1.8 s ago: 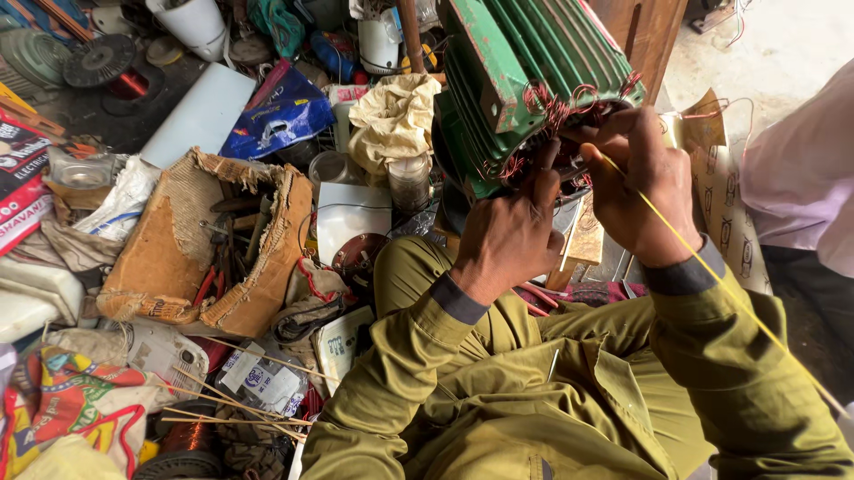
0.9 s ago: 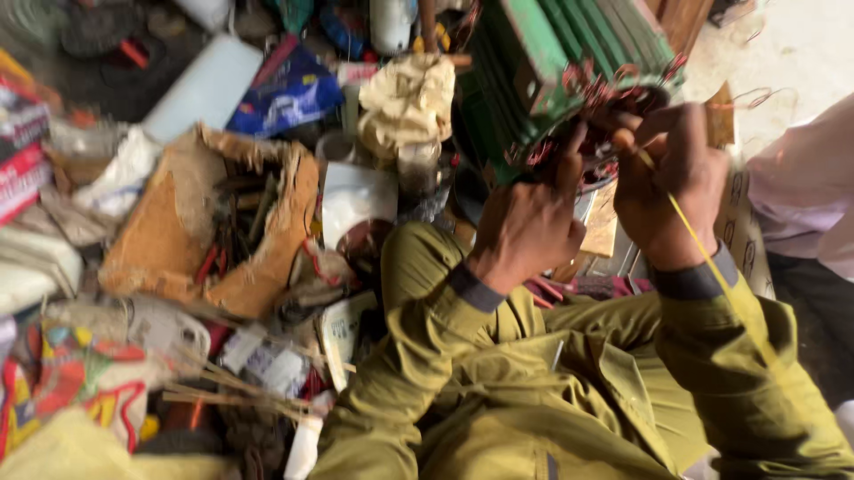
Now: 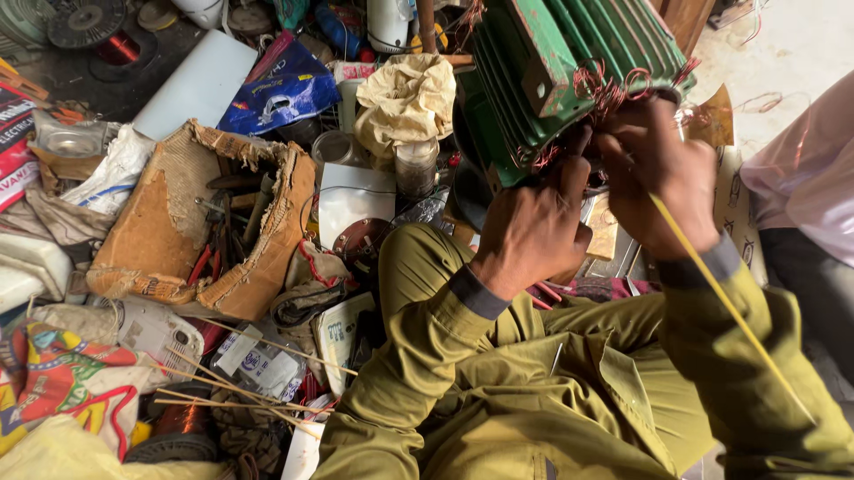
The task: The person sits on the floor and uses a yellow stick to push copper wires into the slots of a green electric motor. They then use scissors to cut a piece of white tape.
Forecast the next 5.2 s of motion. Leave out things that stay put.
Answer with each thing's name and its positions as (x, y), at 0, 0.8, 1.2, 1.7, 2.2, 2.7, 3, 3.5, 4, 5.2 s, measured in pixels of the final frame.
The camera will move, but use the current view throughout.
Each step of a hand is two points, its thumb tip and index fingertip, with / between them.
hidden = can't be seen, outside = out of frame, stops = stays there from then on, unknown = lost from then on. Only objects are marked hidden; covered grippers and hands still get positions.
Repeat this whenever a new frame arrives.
yellow stick: (721, 293) (689, 306) (694, 285) (718, 289) (685, 292) (661, 262) (693, 310) (685, 253) (621, 294) (652, 313)
left hand: (571, 231)/(573, 163) (562, 220)/(565, 165) (561, 221)/(570, 152) (565, 217)/(567, 153) (567, 223)/(575, 150) (556, 217)/(570, 146) (567, 213)/(578, 125) (558, 218)/(574, 148) (560, 222)/(568, 146) (562, 212)/(576, 149)
right hand: (610, 139)/(623, 119) (603, 145)/(625, 134) (599, 132)/(617, 123) (608, 144)/(635, 138) (600, 144)/(625, 139) (596, 133)/(612, 110) (611, 139)/(634, 135) (605, 133)/(623, 129) (581, 139)/(588, 113) (607, 132)/(625, 135)

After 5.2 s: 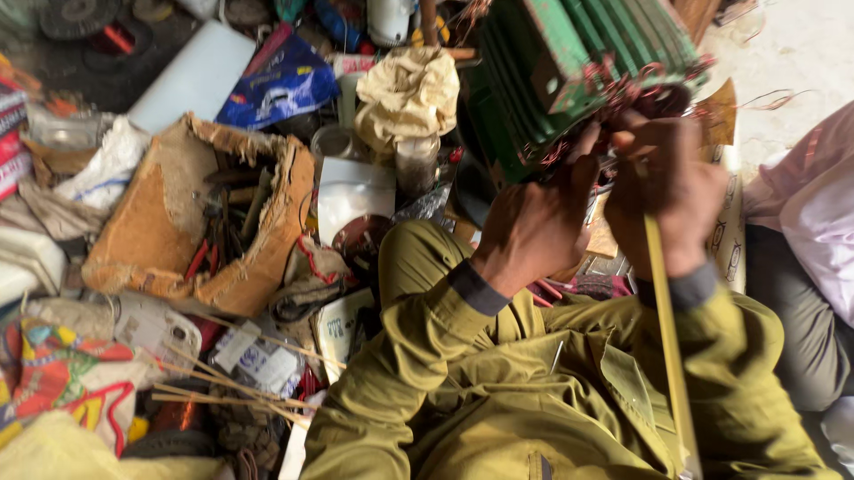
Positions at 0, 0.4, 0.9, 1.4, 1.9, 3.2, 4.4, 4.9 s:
yellow stick: (667, 320) (653, 300) (699, 320) (740, 294) (678, 293) (744, 305) (743, 272) (744, 171)
left hand: (572, 214)/(589, 149) (571, 219)/(581, 133) (571, 215)/(584, 133) (574, 224)/(579, 165) (580, 219)/(586, 136) (578, 226)/(591, 160) (585, 223)/(585, 159) (585, 202)/(580, 175)
right hand: (623, 132)/(642, 136) (607, 139)/(618, 134) (609, 139)/(622, 139) (623, 149)/(647, 151) (605, 132)/(626, 124) (617, 157)/(641, 149) (607, 155)/(595, 138) (624, 134)/(616, 132)

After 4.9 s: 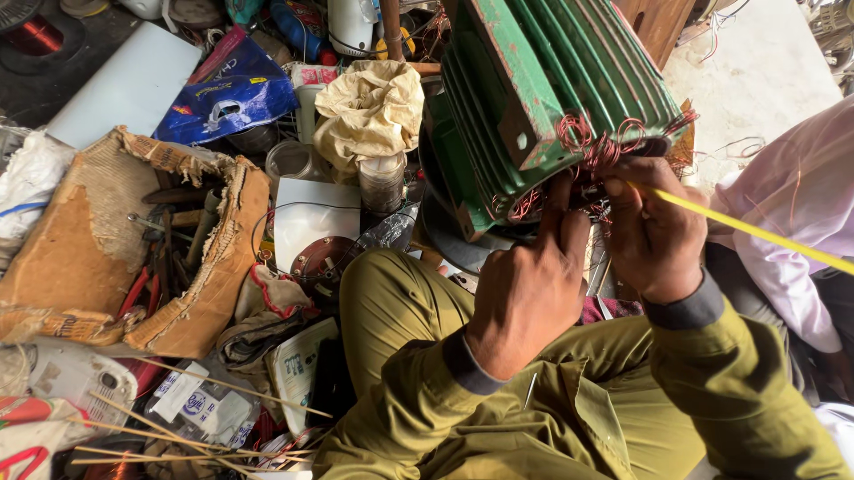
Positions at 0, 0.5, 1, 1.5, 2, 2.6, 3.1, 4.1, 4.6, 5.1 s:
yellow stick: (747, 228) (733, 253) (761, 241) (741, 343) (722, 312) (744, 210) (647, 324) (687, 338) (702, 319) (712, 294)
left hand: (574, 246)/(569, 217) (569, 246)/(567, 225) (570, 264)/(577, 187) (573, 256)/(575, 212) (572, 264)/(575, 208) (561, 258)/(568, 205) (563, 266)/(565, 203) (564, 258)/(558, 226) (558, 260)/(547, 236) (562, 264)/(546, 245)
right hand: (617, 175)/(608, 173) (609, 176)/(600, 172) (614, 162)/(606, 157) (601, 191)/(591, 180) (597, 184)/(582, 168) (611, 159)/(608, 164) (596, 160)/(583, 144) (599, 212)/(585, 198) (601, 209)/(585, 202) (597, 234)/(589, 213)

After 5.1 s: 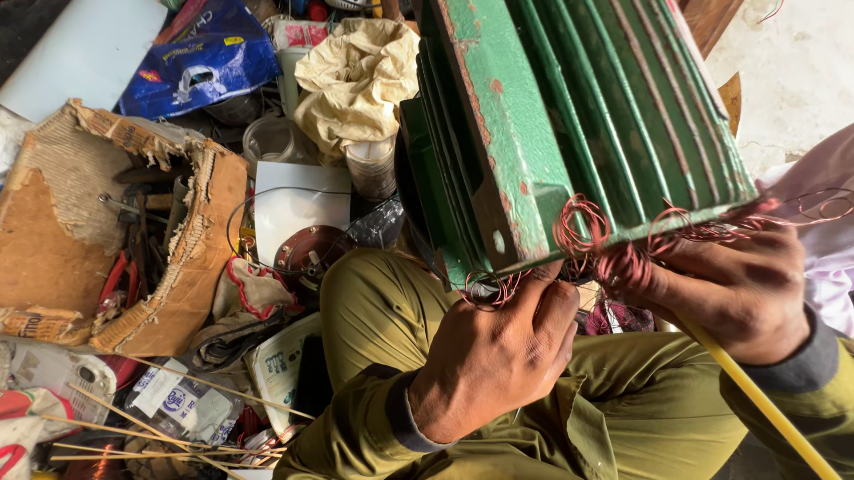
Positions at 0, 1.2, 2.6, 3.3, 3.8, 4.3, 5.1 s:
yellow stick: (761, 397) (771, 412) (627, 293) (609, 310) (598, 325) (610, 329) (613, 343)
white tape strip: hidden hidden hidden hidden (500, 352) (527, 383) (524, 395)
left hand: (571, 319)/(553, 295) (569, 341)/(567, 291) (511, 332)/(493, 328) (513, 292)/(516, 287) (498, 397)/(489, 369) (514, 428)/(512, 379) (513, 438)/(514, 410)
right hand: (618, 283)/(612, 263) (635, 286)/(622, 257) (615, 304)/(627, 293) (593, 320)/(603, 316) (560, 334)/(567, 328) (585, 351)/(589, 345) (680, 340)/(681, 337)

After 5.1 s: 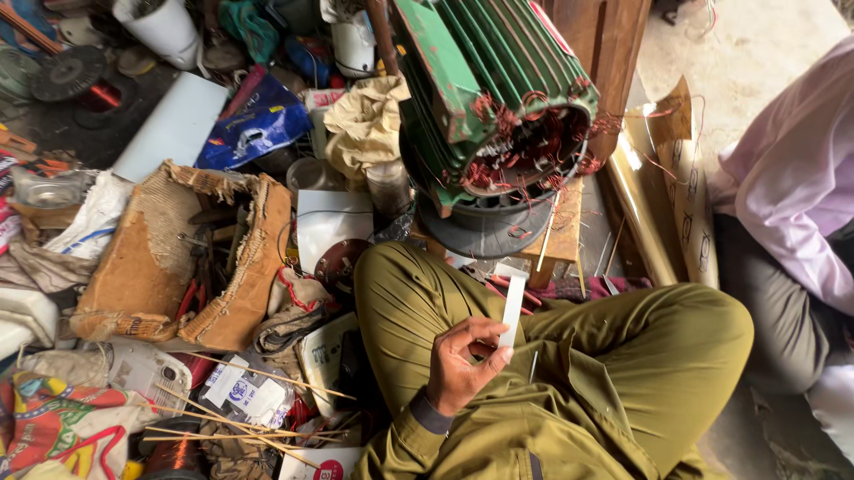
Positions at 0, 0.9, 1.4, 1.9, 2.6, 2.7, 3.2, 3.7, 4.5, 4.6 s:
white tape strip: (511, 315) (459, 326) (487, 391) (485, 348) (433, 293) (438, 288) (466, 289) (473, 293) stops
metal scissors: hidden hidden hidden hidden (527, 377) (515, 377) (513, 366) stops
left hand: (507, 351)/(505, 329) (469, 348)/(452, 315) (478, 365)/(473, 362) (476, 358)/(483, 350) (452, 312)/(432, 281) (454, 310)/(435, 276) (481, 320)/(462, 277) (489, 328)/(467, 279) stops
right hand: (673, 295)/(675, 294) (660, 269)/(670, 265) (666, 265)/(680, 258) (688, 278)/(703, 258) (515, 431)/(517, 374) (509, 436)/(508, 385) (512, 416)/(500, 376) (521, 418)/(496, 368) stops

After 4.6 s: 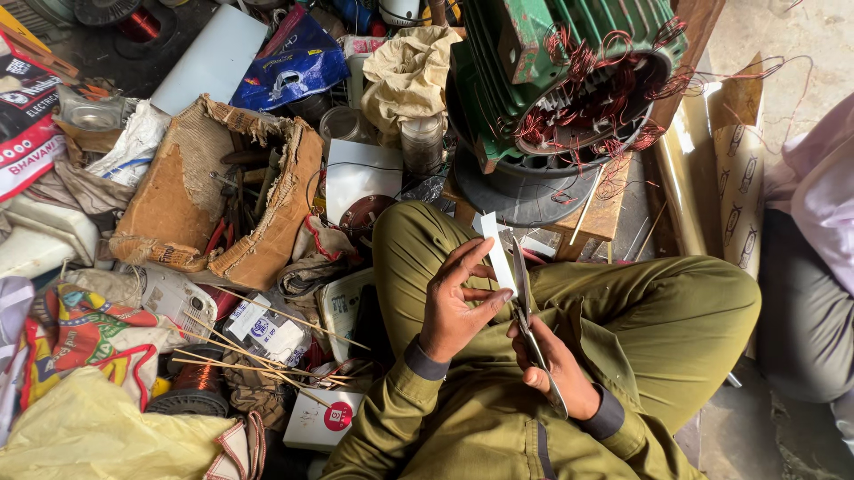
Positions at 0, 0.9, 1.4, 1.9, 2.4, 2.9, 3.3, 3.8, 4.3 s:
white tape strip: (498, 255) (491, 249) (501, 262) (503, 264) (514, 280) (522, 293) (526, 301) (522, 297) (527, 308)
left hand: (509, 295)/(493, 240) (504, 291)/(485, 236) (515, 306)/(494, 243) (515, 307)/(494, 244) (524, 322)/(505, 253) (532, 333)/(512, 264) (534, 336)/(515, 266) (533, 339)/(513, 265) (536, 350)/(518, 275)
right hand: (529, 379)/(510, 337) (524, 383)/(510, 343) (529, 378)/(514, 342) (530, 382)/(513, 344) (536, 381)/(514, 335) (539, 381)/(511, 328) (538, 381)/(512, 327) (536, 379)/(517, 307) (539, 379)/(515, 316)

